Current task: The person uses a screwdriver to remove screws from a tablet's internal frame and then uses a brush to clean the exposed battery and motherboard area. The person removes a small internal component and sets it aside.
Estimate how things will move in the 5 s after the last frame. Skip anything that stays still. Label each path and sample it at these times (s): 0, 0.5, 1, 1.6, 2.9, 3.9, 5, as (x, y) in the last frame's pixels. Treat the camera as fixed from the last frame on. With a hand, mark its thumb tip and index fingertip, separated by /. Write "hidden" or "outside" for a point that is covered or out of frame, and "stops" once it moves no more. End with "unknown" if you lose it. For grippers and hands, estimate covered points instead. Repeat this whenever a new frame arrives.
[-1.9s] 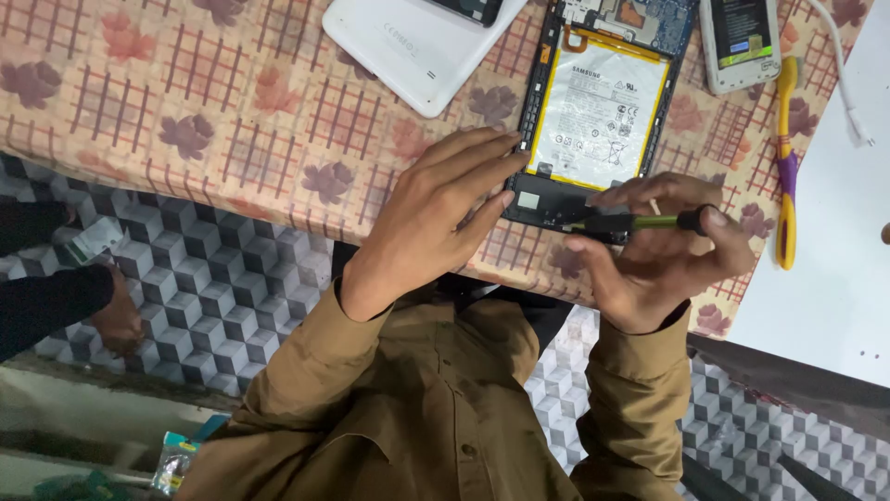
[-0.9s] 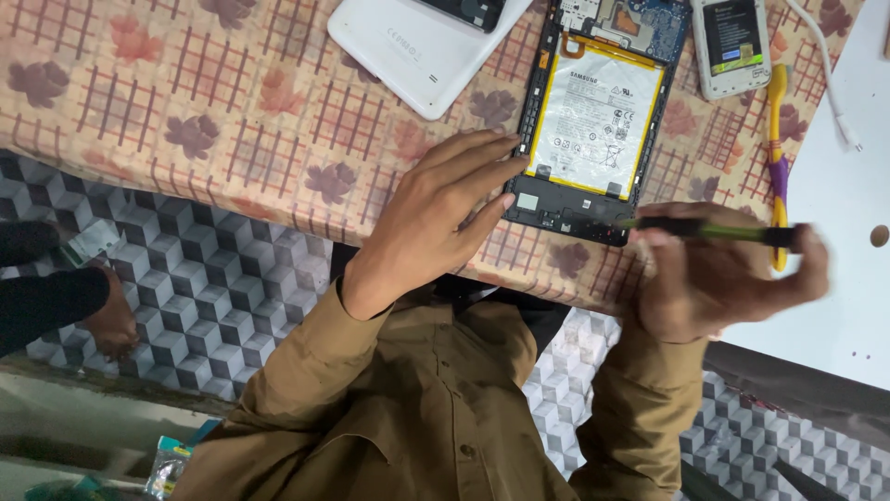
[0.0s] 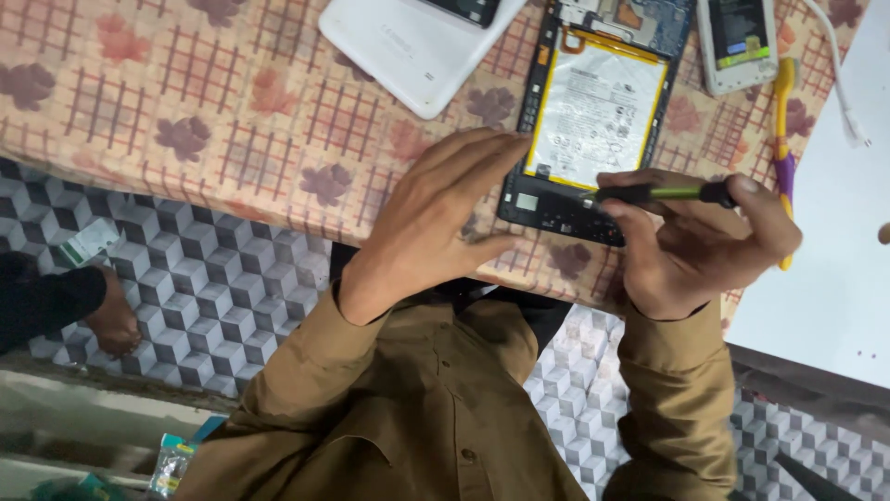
green and black screwdriver: (662, 192) (603, 148) (595, 159) (597, 162) (599, 164) (578, 166) (571, 155)
left hand: (511, 242)/(524, 136) (511, 227)/(516, 123) (513, 230)/(516, 125) (514, 230)/(523, 130) (513, 227)/(522, 127) (512, 227)/(520, 128) (511, 228)/(502, 97)
right hand: (623, 200)/(738, 181) (567, 165)/(660, 127) (560, 171)/(637, 136) (560, 175)/(647, 136) (564, 178)/(648, 147) (554, 180)/(618, 147) (521, 211)/(600, 140)

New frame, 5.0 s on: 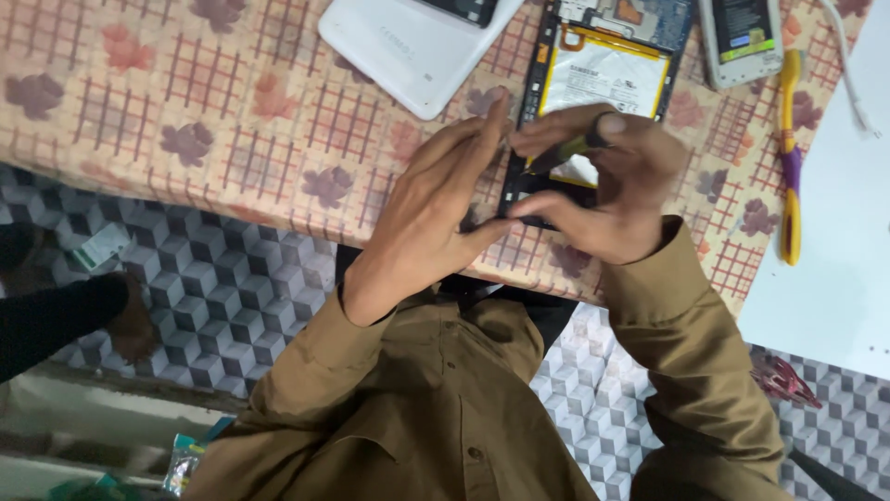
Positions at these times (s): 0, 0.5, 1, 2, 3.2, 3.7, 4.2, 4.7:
green and black screwdriver: (570, 147) (570, 145) (587, 140) (577, 144) (582, 136) (580, 140) (583, 145) (583, 150)
left hand: (515, 224)/(499, 91) (518, 226)/(475, 73) (519, 228)/(468, 67) (517, 231)/(479, 74) (518, 226)/(485, 76) (516, 226)/(486, 78) (515, 230)/(496, 82) (516, 227)/(497, 84)
right hand: (523, 206)/(597, 130) (522, 174)/(605, 116) (562, 157)/(652, 111) (550, 176)/(611, 130) (535, 188)/(632, 116) (541, 163)/(628, 107) (559, 165)/(640, 120) (531, 171)/(635, 117)

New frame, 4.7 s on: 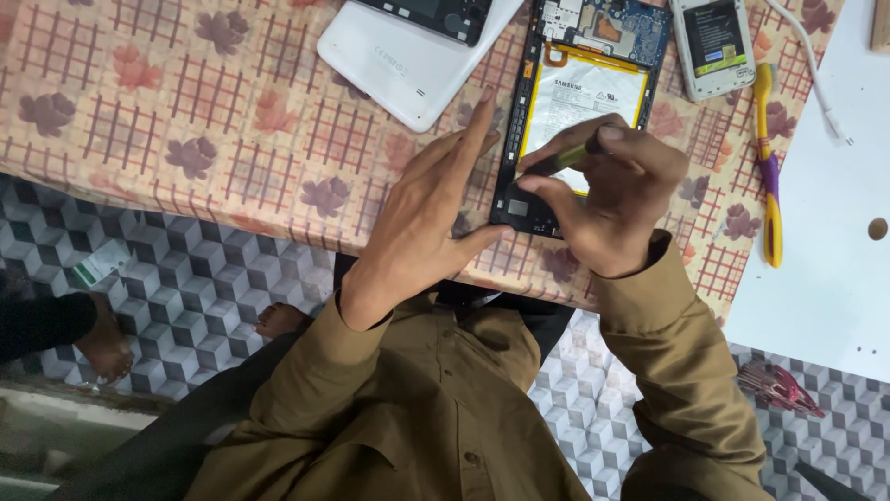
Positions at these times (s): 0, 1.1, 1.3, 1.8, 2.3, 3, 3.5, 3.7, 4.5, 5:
green and black screwdriver: (565, 157) (745, 205) (747, 209) (733, 218) (730, 221) (759, 235) (843, 253) (845, 251) (811, 240) (666, 232)
left hand: (509, 236)/(483, 100) (509, 232)/(497, 107) (510, 234)/(500, 107) (516, 217)/(515, 169) (490, 191)/(515, 168) (505, 165)/(506, 162) (644, 202)/(663, 196) (633, 194)/(661, 186) (555, 219)/(572, 148) (508, 242)/(518, 153)
right hand: (519, 180)/(607, 125) (683, 202)/(830, 201) (701, 204)/(835, 204) (689, 217)/(820, 213) (688, 224)/(810, 222) (723, 224)/(865, 244) (815, 246)/outside (822, 245)/outside (742, 217)/outside (618, 236)/(741, 221)

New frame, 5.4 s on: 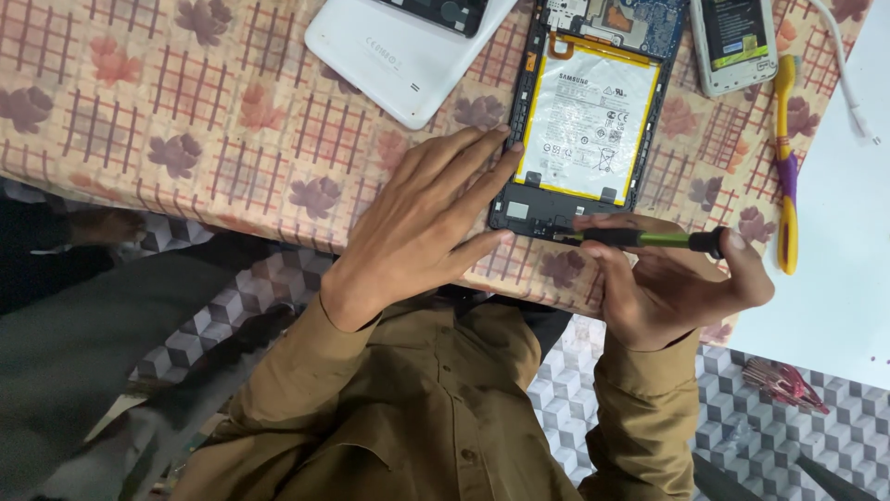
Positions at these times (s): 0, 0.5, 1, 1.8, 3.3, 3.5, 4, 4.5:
green and black screwdriver: (644, 238) (626, 244) (623, 244) (616, 234) (696, 218) (702, 212) (681, 215) (669, 230)
right hand: (603, 239)/(718, 228) (590, 249)/(688, 248) (591, 246)/(679, 245) (557, 243)/(657, 228) (643, 249)/(780, 209) (646, 230)/(798, 195) (623, 236)/(757, 208) (620, 241)/(740, 219)

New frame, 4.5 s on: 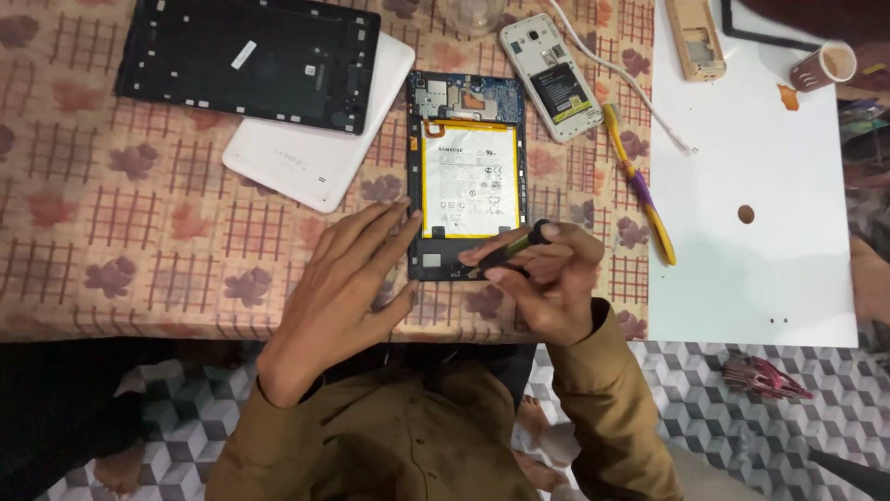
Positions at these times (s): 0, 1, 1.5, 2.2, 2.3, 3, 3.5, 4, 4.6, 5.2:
green and black screwdriver: (509, 250) (516, 252) (525, 256) (516, 251) (515, 253) (513, 253) (519, 256) (565, 242) (579, 242) (576, 241)
left hand: (407, 289)/(411, 213) (414, 285)/(417, 212) (414, 292)/(418, 216) (413, 286)/(419, 213) (411, 287)/(416, 214) (408, 287)/(406, 215) (409, 290)/(409, 217) (440, 294)/(450, 268) (452, 286)/(457, 278) (444, 277)/(456, 267)
right hand: (490, 271)/(536, 227) (488, 288)/(542, 240) (498, 285)/(556, 238) (497, 267)/(552, 227) (493, 277)/(542, 238) (490, 275)/(545, 237) (497, 274)/(559, 240) (524, 255)/(611, 231) (535, 255)/(633, 232) (535, 254)/(636, 230)

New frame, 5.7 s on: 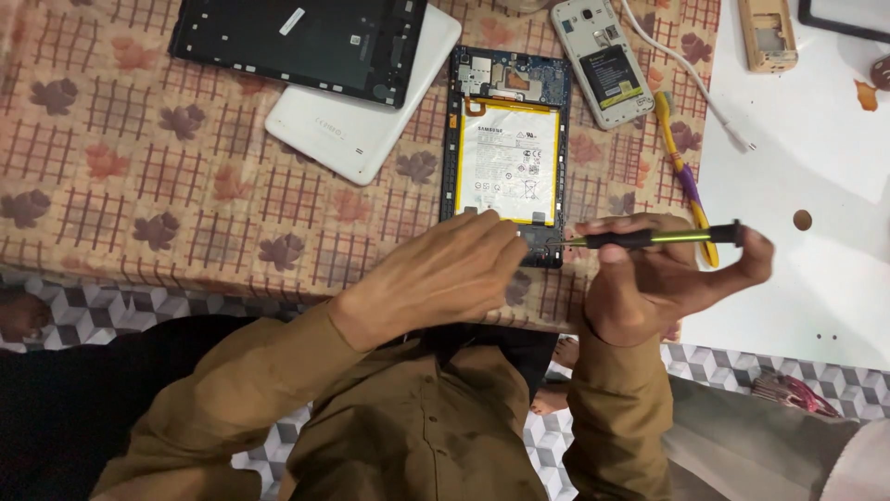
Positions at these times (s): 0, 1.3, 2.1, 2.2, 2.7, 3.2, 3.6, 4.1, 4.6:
green and black screwdriver: (656, 238) (754, 273) (697, 255) (694, 259) (591, 302) (564, 285) (579, 279) (598, 281) (592, 276)
opened tablet with exposed battery: (508, 156) (508, 156) (508, 156) (508, 156) (508, 156) (495, 174) (492, 185) (448, 218) (422, 260)
left hand: (489, 266)/(489, 256) (557, 238)/(583, 233) (494, 162)/(512, 126) (497, 155)/(520, 111) (493, 138)/(513, 88) (519, 105)/(523, 63) (528, 84)/(517, 43) (396, 150)/(393, 159) (375, 239)/(336, 167)
right hand: (615, 239)/(735, 237) (714, 264)/(844, 280) (654, 254)/(783, 249) (649, 254)/(779, 250) (579, 307)/(589, 291) (526, 293)/(567, 264) (551, 285)/(581, 261) (573, 280)/(596, 259) (574, 272)/(586, 255)

